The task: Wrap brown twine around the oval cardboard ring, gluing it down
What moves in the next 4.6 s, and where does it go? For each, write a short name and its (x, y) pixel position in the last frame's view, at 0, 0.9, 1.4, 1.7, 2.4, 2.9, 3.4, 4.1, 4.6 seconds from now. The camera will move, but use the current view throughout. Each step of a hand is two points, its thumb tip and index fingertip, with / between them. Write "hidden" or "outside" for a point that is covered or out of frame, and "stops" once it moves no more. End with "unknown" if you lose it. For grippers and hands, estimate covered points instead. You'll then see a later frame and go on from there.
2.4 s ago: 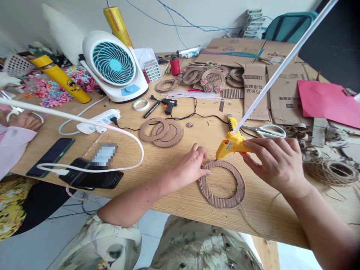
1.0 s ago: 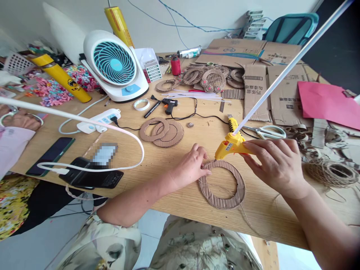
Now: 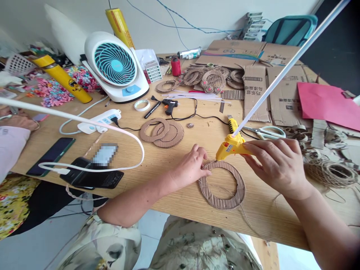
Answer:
yellow hot glue gun: (233, 146) (238, 134) stops
brown twine strand: (205, 164) (209, 160) (215, 164) (216, 167) (222, 171) (221, 170) (221, 169) stops
left hand: (208, 174)/(206, 162) (206, 154)/(211, 154) (214, 164)/(214, 163) (209, 166)/(210, 169) (206, 172)/(208, 171) (208, 173)/(211, 168) (208, 172)/(213, 168) (205, 167)/(210, 168) (209, 168)/(217, 163)
right hand: (245, 155)/(242, 145) (242, 144)/(247, 132) (220, 164)/(218, 165) (227, 162)/(227, 164) (230, 163)/(228, 166) (229, 163)/(228, 166) stops

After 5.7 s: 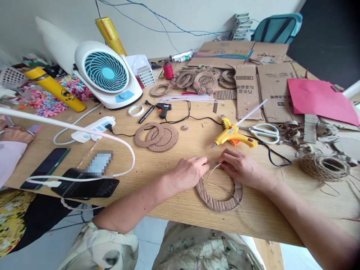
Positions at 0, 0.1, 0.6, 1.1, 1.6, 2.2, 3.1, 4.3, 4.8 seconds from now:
yellow hot glue gun: (232, 134) (232, 134) (232, 134) (232, 134) (232, 134) (235, 135) (228, 142) stops
oval cardboard ring: (219, 187) (219, 187) (224, 186) (224, 186) (228, 183) (226, 185) (222, 184) stops
brown twine strand: (214, 169) (214, 169) (215, 161) (211, 161) (211, 163) (208, 164) stops
left hand: (201, 169)/(205, 170) (201, 165)/(208, 167) (205, 164)/(217, 156) (208, 164)/(213, 161) (203, 162)/(211, 165) (211, 174)/(208, 161) stops
right hand: (223, 163)/(221, 166) (222, 163)/(220, 165) (224, 169)/(225, 162) (230, 152)/(231, 144) (231, 146)/(239, 136) (238, 148)/(243, 131) (237, 153)/(235, 139) (236, 151)/(238, 140) (238, 151)/(239, 140)

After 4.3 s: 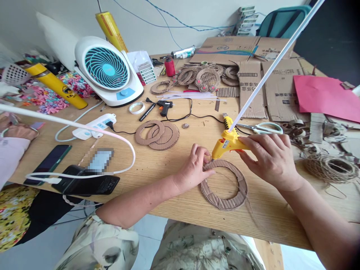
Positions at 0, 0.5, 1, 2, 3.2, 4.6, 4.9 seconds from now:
yellow hot glue gun: (230, 143) (230, 143) (232, 142) (231, 143) (232, 142) (237, 132) (233, 130)
left hand: (212, 173)/(209, 159) (212, 173)/(209, 158) (212, 173)/(209, 158) (212, 173)/(210, 158) (212, 172)/(209, 159) (213, 173)/(210, 159) (219, 168)/(214, 160)
right hand: (238, 151)/(241, 139) (240, 150)/(241, 139) (243, 149)/(244, 138) (241, 150)/(241, 140) (246, 149)/(244, 139) (245, 141)/(248, 129) (239, 139)/(243, 129)

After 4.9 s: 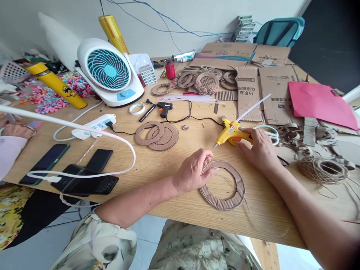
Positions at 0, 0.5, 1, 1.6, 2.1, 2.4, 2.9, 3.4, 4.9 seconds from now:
brown twine strand: (209, 163) (214, 163) (223, 168) (229, 172) stops
left hand: (217, 169)/(213, 160) (213, 165)/(213, 162) (210, 166)/(211, 168) (206, 171)/(210, 168) (206, 171)/(211, 166) (207, 171)/(213, 165) (205, 169)/(215, 164) (204, 165)/(215, 161) (211, 171)/(213, 168)
right hand: (237, 141)/(241, 132) (233, 143)/(241, 130) (223, 163)/(222, 165) (225, 163)/(226, 166) (226, 163)/(225, 166) (226, 164)/(224, 166) (225, 164)/(224, 166) (226, 164)/(222, 163) (225, 163)/(221, 163)

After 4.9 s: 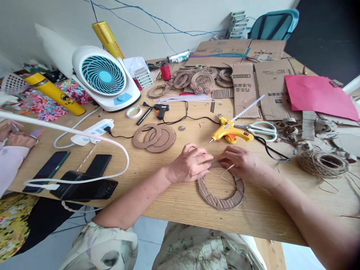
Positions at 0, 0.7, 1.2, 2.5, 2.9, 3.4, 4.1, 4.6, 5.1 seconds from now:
yellow hot glue gun: (229, 130) (229, 130) (229, 130) (229, 130) (229, 130) (229, 130) (229, 130) (221, 136) (219, 137)
oval cardboard ring: (220, 185) (220, 184) (220, 185) (213, 177) stops
brown twine strand: (226, 170) (227, 170) (229, 168) (235, 176) (235, 161) (212, 168) (197, 158) stops
left hand: (209, 171)/(211, 168) (209, 169)/(217, 163) (201, 162)/(209, 162) (198, 165)/(200, 149) (198, 165)/(199, 151) (197, 143)/(195, 146) (202, 167)/(193, 161) (201, 168)/(196, 158) (201, 168)/(198, 154)
right hand: (223, 162)/(219, 163) (224, 163)/(219, 163) (224, 163)/(220, 163) (236, 176)/(238, 174) (239, 168)/(243, 171) (220, 184)/(219, 188) (229, 140)/(236, 130) (227, 147)/(230, 132) (227, 149)/(226, 133)

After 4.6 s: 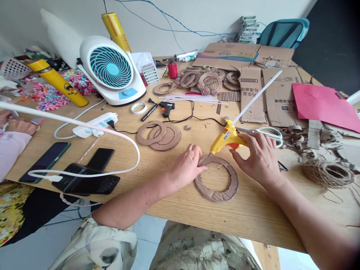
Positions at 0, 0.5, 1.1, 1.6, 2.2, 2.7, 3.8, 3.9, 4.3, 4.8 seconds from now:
yellow hot glue gun: (228, 138) (226, 139) (225, 140) (222, 143) stops
right hand: (233, 150)/(237, 135) (233, 152)/(234, 135) (235, 152)/(233, 139) (230, 151)/(233, 141) (234, 150)/(235, 141) stops

